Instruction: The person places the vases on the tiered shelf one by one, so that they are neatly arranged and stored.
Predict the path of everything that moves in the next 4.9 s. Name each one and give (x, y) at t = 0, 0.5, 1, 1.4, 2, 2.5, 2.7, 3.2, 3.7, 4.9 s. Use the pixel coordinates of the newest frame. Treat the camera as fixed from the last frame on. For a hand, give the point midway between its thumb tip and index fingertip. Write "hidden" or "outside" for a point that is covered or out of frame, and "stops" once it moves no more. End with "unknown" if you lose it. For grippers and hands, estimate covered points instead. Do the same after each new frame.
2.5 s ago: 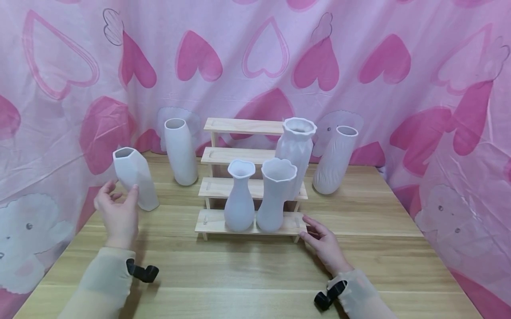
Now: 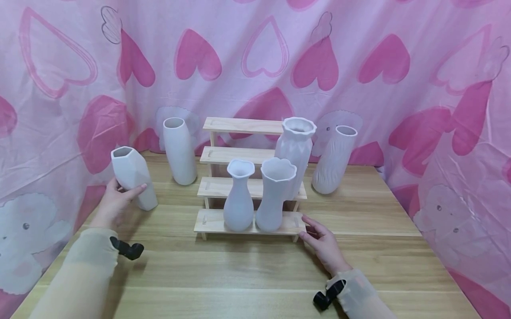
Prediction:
white faceted vase with hexagonal mouth: (134, 177) (134, 178) (135, 176) (136, 173) (154, 163) (174, 157) (184, 156) (207, 155) (216, 154) (221, 154)
left hand: (136, 177) (137, 177) (138, 176) (140, 173) (159, 164) (179, 161) (188, 160) (209, 160) (220, 158) (223, 158)

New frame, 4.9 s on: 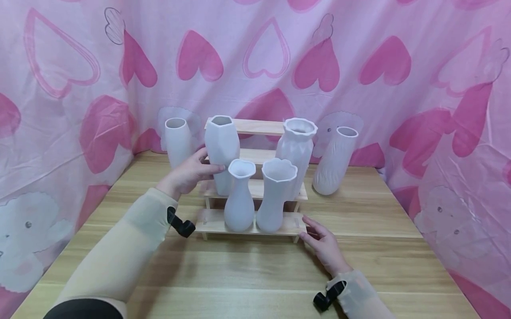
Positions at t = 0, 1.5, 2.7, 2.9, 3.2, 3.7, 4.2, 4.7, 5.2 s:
left hand: (224, 159) (222, 160) (196, 216) (199, 218) (202, 221) stops
right hand: (303, 226) (303, 226) (303, 226) (302, 226) (303, 226) (304, 225) (309, 222) (324, 203) (340, 176)

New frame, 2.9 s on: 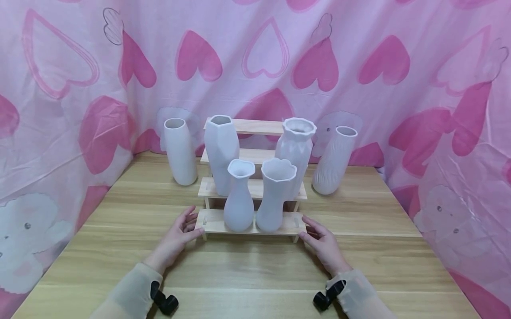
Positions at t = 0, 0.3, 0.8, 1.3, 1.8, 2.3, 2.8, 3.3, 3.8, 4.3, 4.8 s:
tall white vase with wavy ridges: (335, 160) (335, 160) (335, 160) (335, 160) (335, 160) (335, 160) (335, 160) (334, 160) (334, 160) (334, 161) (347, 137)
right hand: (302, 226) (302, 226) (304, 225) (308, 222) (323, 203) (340, 176) (336, 168) (334, 167) (334, 168) (333, 170) (341, 149)

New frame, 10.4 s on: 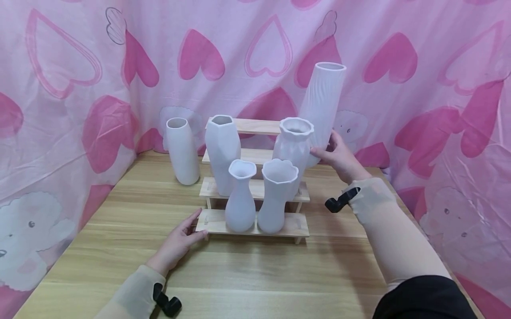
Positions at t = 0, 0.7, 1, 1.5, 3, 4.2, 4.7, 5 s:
left hand: (204, 221) (205, 221) (205, 221) (204, 221) (159, 169) (176, 136) (180, 146) (182, 149)
right hand: (314, 139) (321, 135) (320, 138) (325, 139) (313, 223) (304, 228) stops

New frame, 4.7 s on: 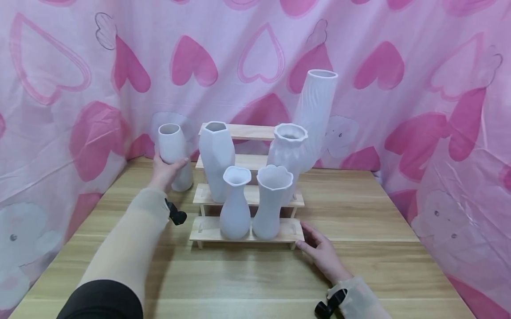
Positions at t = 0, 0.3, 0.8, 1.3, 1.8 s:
smooth white tapered vase: (175, 157) (176, 157) (172, 156) (164, 143) (164, 116)
left hand: (173, 152) (175, 155) (171, 154) (163, 140) (167, 114)

